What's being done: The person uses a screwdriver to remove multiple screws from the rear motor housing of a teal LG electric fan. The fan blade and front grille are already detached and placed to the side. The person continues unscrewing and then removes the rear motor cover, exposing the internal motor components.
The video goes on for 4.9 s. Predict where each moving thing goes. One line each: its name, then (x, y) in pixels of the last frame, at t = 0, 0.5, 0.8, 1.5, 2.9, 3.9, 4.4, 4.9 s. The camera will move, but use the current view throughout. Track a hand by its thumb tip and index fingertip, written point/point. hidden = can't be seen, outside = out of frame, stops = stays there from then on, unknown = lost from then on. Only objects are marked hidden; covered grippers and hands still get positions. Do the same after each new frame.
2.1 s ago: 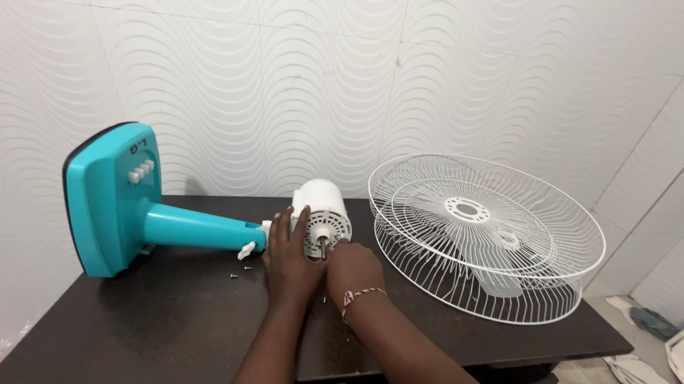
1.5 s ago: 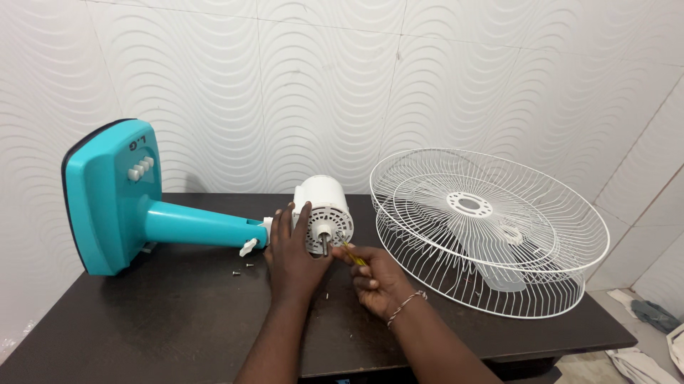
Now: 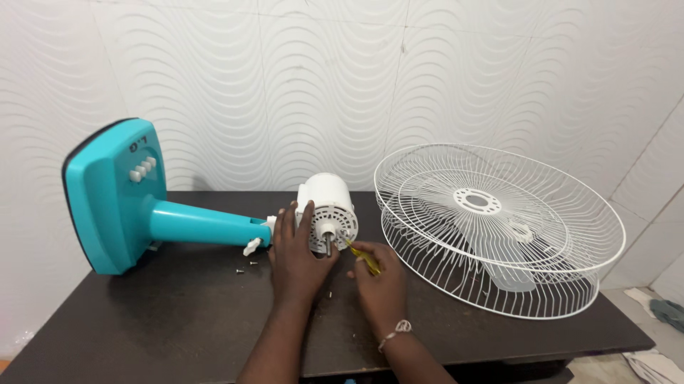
yellow-handled screwdriver: (362, 256) (353, 252) (350, 260) (352, 256) (353, 258) (349, 229) stops
right hand: (358, 257)/(354, 245) (353, 262)/(362, 239) (346, 268)/(352, 251) (348, 263)/(354, 244) (350, 243)/(341, 253) (338, 236)/(346, 232) (340, 234)/(349, 229) (342, 239)/(352, 235)

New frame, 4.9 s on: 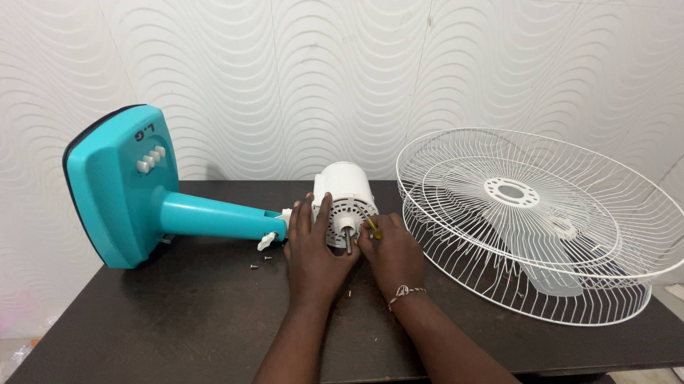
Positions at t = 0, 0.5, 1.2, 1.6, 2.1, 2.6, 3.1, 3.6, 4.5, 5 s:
yellow-handled screwdriver: (372, 225) (383, 228) (393, 233) (393, 233) (391, 232) (388, 233) (385, 235) (380, 229) (376, 247) (357, 254)
left hand: (356, 244)/(326, 193) (351, 240)/(326, 193) (341, 262)/(331, 257) (344, 272)/(349, 263) (349, 272)/(349, 266) (272, 283)/(272, 271) (280, 261)/(279, 253) (321, 247)/(324, 231) (338, 257)/(324, 205) (339, 256)/(327, 201)
right hand: (362, 234)/(373, 229) (375, 234)/(383, 224) (382, 236)/(386, 238) (380, 238)/(384, 238) (379, 238)/(384, 239) (377, 237)/(382, 238) (373, 236)/(380, 241) (384, 234)/(385, 228) (360, 261)/(368, 228) (340, 283)/(353, 225)

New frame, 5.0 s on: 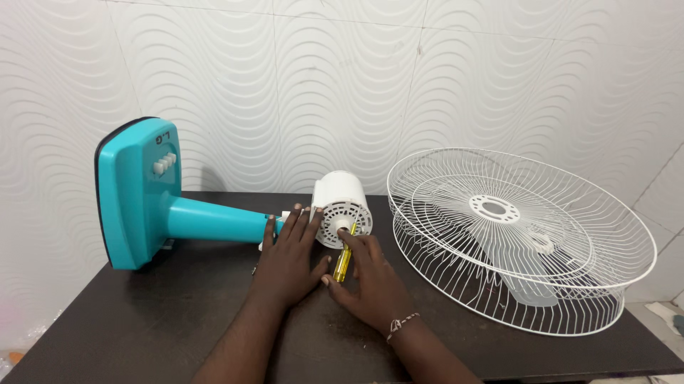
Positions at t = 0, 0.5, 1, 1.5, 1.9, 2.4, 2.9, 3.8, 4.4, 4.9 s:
yellow-handled screwdriver: (345, 257) (332, 268) (334, 264) (329, 263) (330, 263) (328, 260) (326, 259) (317, 243) (316, 227) (317, 234)
left hand: (328, 260)/(318, 208) (327, 255)/(316, 208) (326, 258)/(313, 208) (325, 256)/(311, 209) (326, 255)/(310, 209) (329, 261)/(308, 208) (325, 277)/(326, 237) (322, 254)/(308, 257) (315, 258)/(309, 242) (320, 230)/(312, 247)
right hand: (329, 284)/(341, 230) (317, 297)/(323, 249) (324, 287)/(327, 245) (317, 286)/(322, 243) (320, 287)/(324, 244) (316, 288)/(330, 254) (313, 286)/(334, 256) (341, 205)/(328, 186) (340, 213)/(326, 186) (343, 213)/(329, 186)

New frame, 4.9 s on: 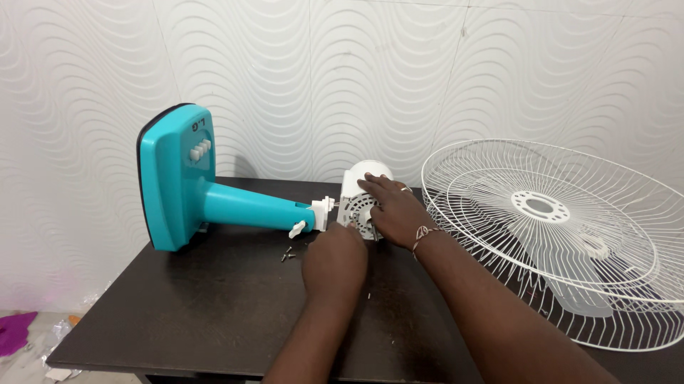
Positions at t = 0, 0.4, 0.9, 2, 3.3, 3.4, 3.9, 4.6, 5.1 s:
left hand: (352, 226)/(343, 243) (352, 251)/(338, 241) (344, 239)/(337, 260) (345, 240)/(334, 256) (351, 255)/(333, 251) (351, 254)/(334, 252) (349, 255)/(332, 254) stops

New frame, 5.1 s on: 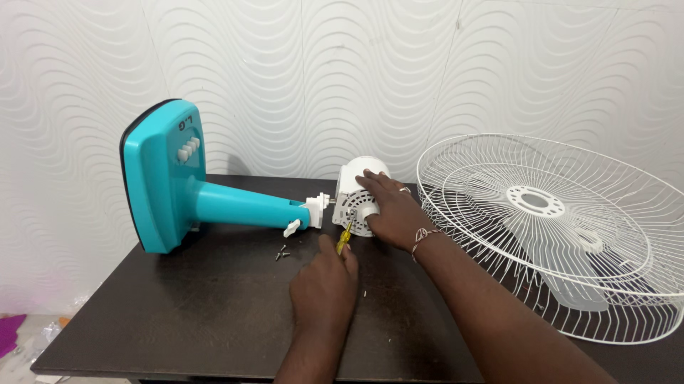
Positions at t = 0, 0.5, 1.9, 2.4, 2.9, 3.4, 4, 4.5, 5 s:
left hand: (347, 249)/(330, 256) (345, 246)/(332, 259) (345, 252)/(328, 246) (348, 241)/(333, 254) (347, 242)/(331, 253) (350, 243)/(333, 249) (354, 241)/(341, 246) stops

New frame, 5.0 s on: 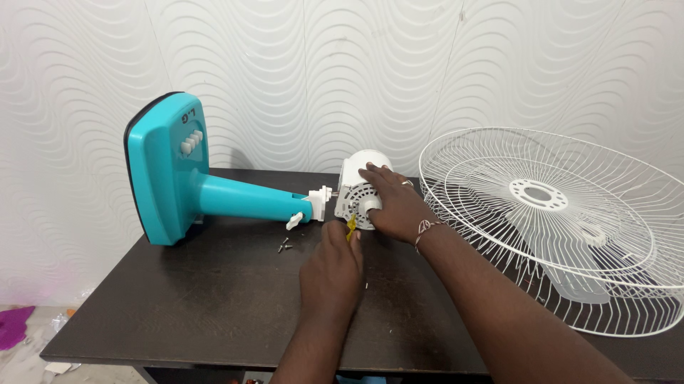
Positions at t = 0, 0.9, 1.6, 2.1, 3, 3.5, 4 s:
left hand: (358, 236)/(343, 238) (353, 234)/(335, 244) (350, 232)/(334, 242) (346, 228)/(332, 243) (361, 234)/(337, 232) stops

